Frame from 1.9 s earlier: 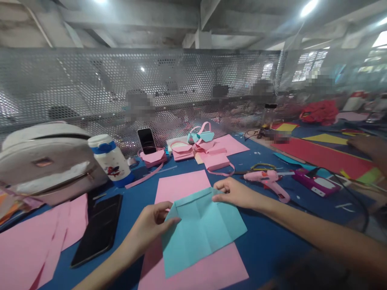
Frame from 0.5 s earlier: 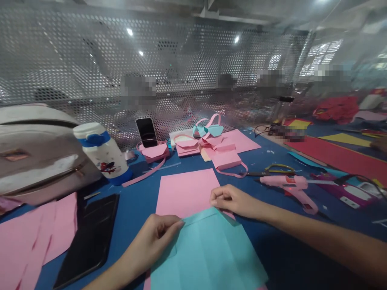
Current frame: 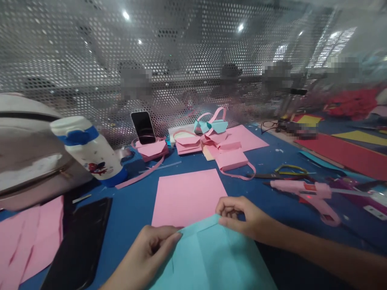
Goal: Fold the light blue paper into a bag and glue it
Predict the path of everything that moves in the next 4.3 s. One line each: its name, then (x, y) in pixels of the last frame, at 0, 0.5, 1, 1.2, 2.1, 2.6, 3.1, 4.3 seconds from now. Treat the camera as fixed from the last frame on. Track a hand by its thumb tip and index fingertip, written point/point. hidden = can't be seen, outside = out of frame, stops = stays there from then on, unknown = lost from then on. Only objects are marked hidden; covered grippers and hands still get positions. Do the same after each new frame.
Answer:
light blue paper sheet: (209, 262) (213, 271) (211, 265) (210, 263) (210, 263) (209, 267) (211, 266) outside
left hand: (183, 231)/(165, 256) (186, 234)/(169, 260) (186, 233)/(173, 261) (184, 234)/(175, 262) (186, 233)/(185, 258) (185, 232)/(182, 257) (184, 236)/(190, 229) (192, 234)/(198, 240)
right hand: (217, 221)/(222, 223) (217, 220)/(231, 227) (217, 218)/(238, 227) (217, 217)/(241, 225) (217, 216)/(238, 225) (212, 230)/(225, 236) (216, 221)/(228, 228) (205, 236)/(193, 244)

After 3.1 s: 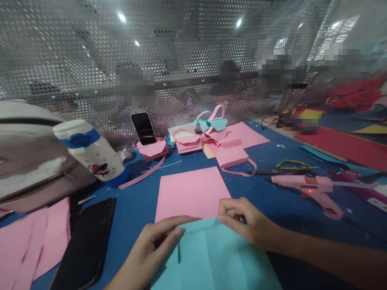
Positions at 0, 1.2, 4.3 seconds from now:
light blue paper sheet: (213, 260) outside (186, 232)
left hand: (186, 233)/(192, 226) (194, 230)/(200, 235) (203, 276)/(220, 273)
right hand: (217, 217)/(229, 224) (206, 232)/(195, 239) (215, 253)/(213, 243)

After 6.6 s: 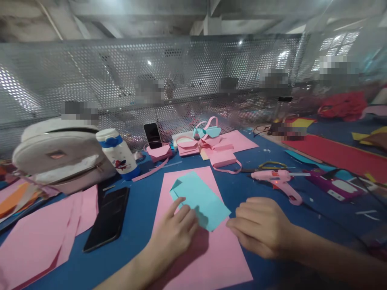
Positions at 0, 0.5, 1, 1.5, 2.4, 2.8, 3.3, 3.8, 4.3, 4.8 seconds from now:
light blue paper sheet: (200, 201) (193, 231) (190, 225) (194, 221) (199, 214) (199, 215) (199, 217) (196, 221) (192, 220) (191, 205)
left hand: (196, 220)/(197, 226) (166, 218)/(172, 231) (158, 217)/(163, 231) (186, 213)/(199, 198) (192, 225)/(199, 199) (195, 226)/(202, 201) (193, 223)/(203, 199) (192, 220)/(201, 198) (176, 207)/(182, 197) (169, 196)/(170, 189)
right hand: (235, 225)/(235, 232) (214, 208)/(207, 186) (201, 199)/(196, 189) (204, 189)/(207, 191) (204, 198)/(196, 195) (201, 200)/(194, 194) (213, 204)/(207, 203) (207, 196)/(212, 198) (207, 192)/(209, 192) (208, 175)/(211, 180)

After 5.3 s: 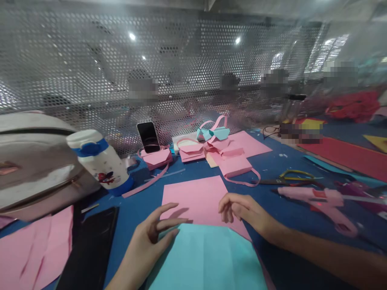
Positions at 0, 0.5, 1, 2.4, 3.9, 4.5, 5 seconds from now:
light blue paper sheet: (204, 262) outside (236, 283) (202, 274) (205, 277) (193, 229) (206, 260)
left hand: (180, 225)/(177, 203) (209, 238)/(217, 225) (213, 230)/(212, 226) (209, 220)/(213, 223) (197, 219)/(206, 214) (171, 191)/(181, 184) (186, 218)/(203, 207)
right hand: (227, 206)/(220, 212) (217, 241)/(212, 232) (221, 223)/(219, 216) (223, 221)/(223, 226) (220, 223)/(218, 218) (226, 209)/(220, 198) (229, 213)/(217, 202)

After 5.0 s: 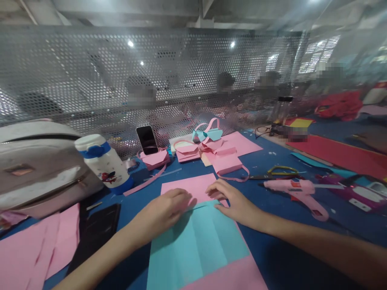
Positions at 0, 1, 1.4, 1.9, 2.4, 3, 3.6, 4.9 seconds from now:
light blue paper sheet: (197, 244) (208, 249) (231, 258) (231, 256) (246, 261) (227, 258) (225, 263) (211, 261)
left hand: (180, 210)/(195, 200) (197, 226)/(208, 217) (199, 222)/(199, 220) (196, 220)/(198, 227) (203, 227)/(202, 231) (194, 219)/(195, 225) (190, 227)/(193, 234) (196, 233)/(200, 220)
right hand: (218, 205)/(207, 195) (215, 214)/(215, 210) (209, 217)/(208, 217) (211, 221)/(207, 214) (208, 222)/(205, 218) (208, 219)/(207, 219) (205, 242)/(203, 230) (206, 225)/(202, 219)

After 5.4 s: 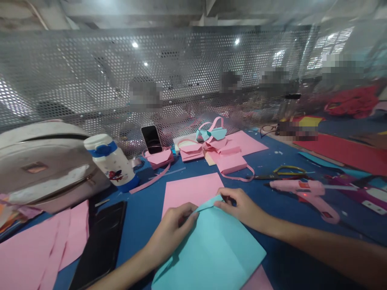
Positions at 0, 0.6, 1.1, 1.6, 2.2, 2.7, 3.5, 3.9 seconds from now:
light blue paper sheet: (210, 250) (218, 253) (217, 242) (200, 229) (182, 233) (179, 239) (173, 244) (174, 243)
left hand: (199, 211)/(199, 222) (203, 217)/(190, 234) (198, 220)/(186, 233) (177, 199)/(173, 212) (171, 188)/(168, 190) (174, 189)/(175, 190) (181, 195)/(183, 191) (182, 194)/(183, 192)
right hand: (212, 203)/(221, 206) (214, 202)/(218, 214) (219, 191)/(229, 204) (223, 181)/(231, 193) (217, 201)/(219, 209) (214, 228)/(201, 209) (212, 233)/(211, 232) (213, 223)/(213, 228)

